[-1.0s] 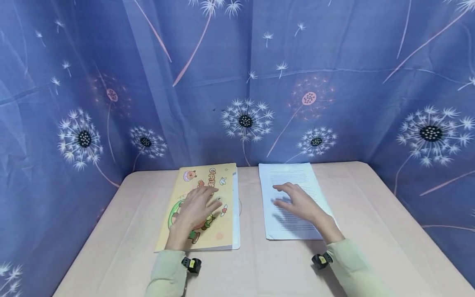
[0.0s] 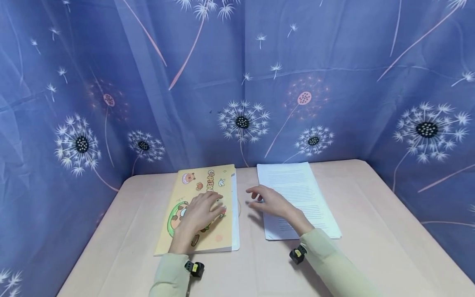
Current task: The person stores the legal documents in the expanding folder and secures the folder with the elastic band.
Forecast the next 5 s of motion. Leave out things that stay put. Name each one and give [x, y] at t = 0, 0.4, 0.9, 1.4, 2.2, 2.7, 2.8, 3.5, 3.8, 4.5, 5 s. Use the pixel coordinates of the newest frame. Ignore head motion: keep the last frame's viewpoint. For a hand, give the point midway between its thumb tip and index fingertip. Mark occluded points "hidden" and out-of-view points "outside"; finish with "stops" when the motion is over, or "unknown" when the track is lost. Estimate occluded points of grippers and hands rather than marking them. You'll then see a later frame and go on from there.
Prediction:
left hand: [226, 202] [227, 202] [230, 205] [234, 208] [238, 214] [236, 213] [237, 213] stops
right hand: [251, 198] [243, 199] [239, 203] [238, 205] stops

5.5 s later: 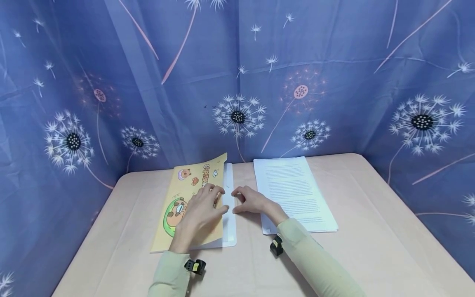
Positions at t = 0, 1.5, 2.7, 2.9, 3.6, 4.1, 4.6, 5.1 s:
left hand: [228, 200] [213, 189] [197, 188] [192, 188] [175, 183] [171, 182] [172, 182] [177, 183]

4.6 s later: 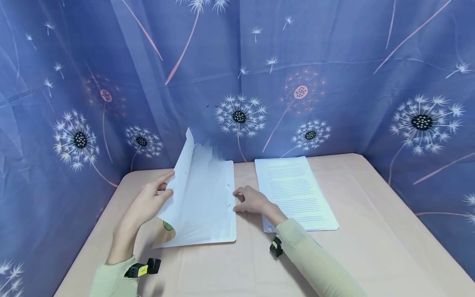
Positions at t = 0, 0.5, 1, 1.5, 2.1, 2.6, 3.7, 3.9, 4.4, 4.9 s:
right hand: [236, 203] [236, 203] [238, 200] [246, 200] [258, 202] [273, 199] [308, 196] [311, 195] [320, 194] [319, 192]

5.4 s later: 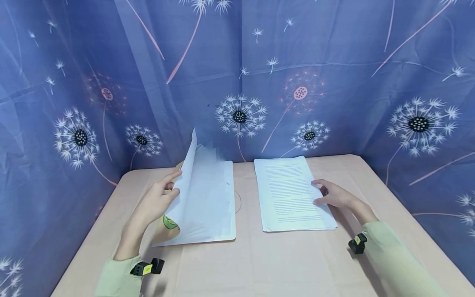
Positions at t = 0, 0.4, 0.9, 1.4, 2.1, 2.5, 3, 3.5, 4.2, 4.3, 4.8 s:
white printed document: [292, 192] [298, 193] [299, 192] [299, 187] [298, 181] [296, 177] [292, 171] [287, 165] [275, 156] [272, 155] [256, 152]
right hand: [315, 192] [319, 192] [321, 188] [326, 183] [326, 178] [324, 175] [322, 169] [318, 164] [307, 157] [305, 156] [290, 152]

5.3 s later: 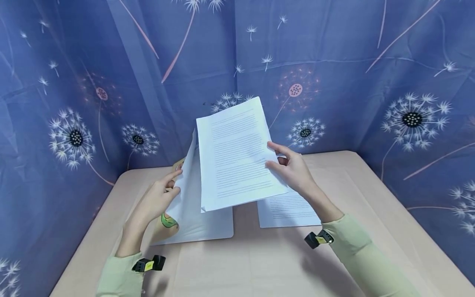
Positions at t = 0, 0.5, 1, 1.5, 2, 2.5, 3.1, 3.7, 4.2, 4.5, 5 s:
white printed document: [237, 153] [228, 159] [222, 167] [220, 172] [217, 175] [210, 175] [208, 177] [205, 177] [202, 178] stops
right hand: [269, 152] [259, 156] [252, 162] [250, 168] [244, 170] [235, 169] [227, 171] [225, 168] [218, 171] [218, 169] [212, 175]

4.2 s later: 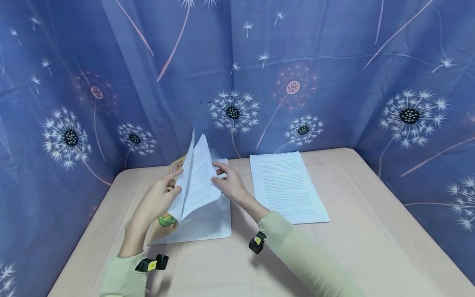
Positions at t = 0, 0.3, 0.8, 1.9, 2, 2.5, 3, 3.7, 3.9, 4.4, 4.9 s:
right hand: [215, 170] [216, 167] [210, 173] [203, 180] [203, 181] [206, 181] [220, 184] [262, 183] [270, 184] [283, 185] [296, 186]

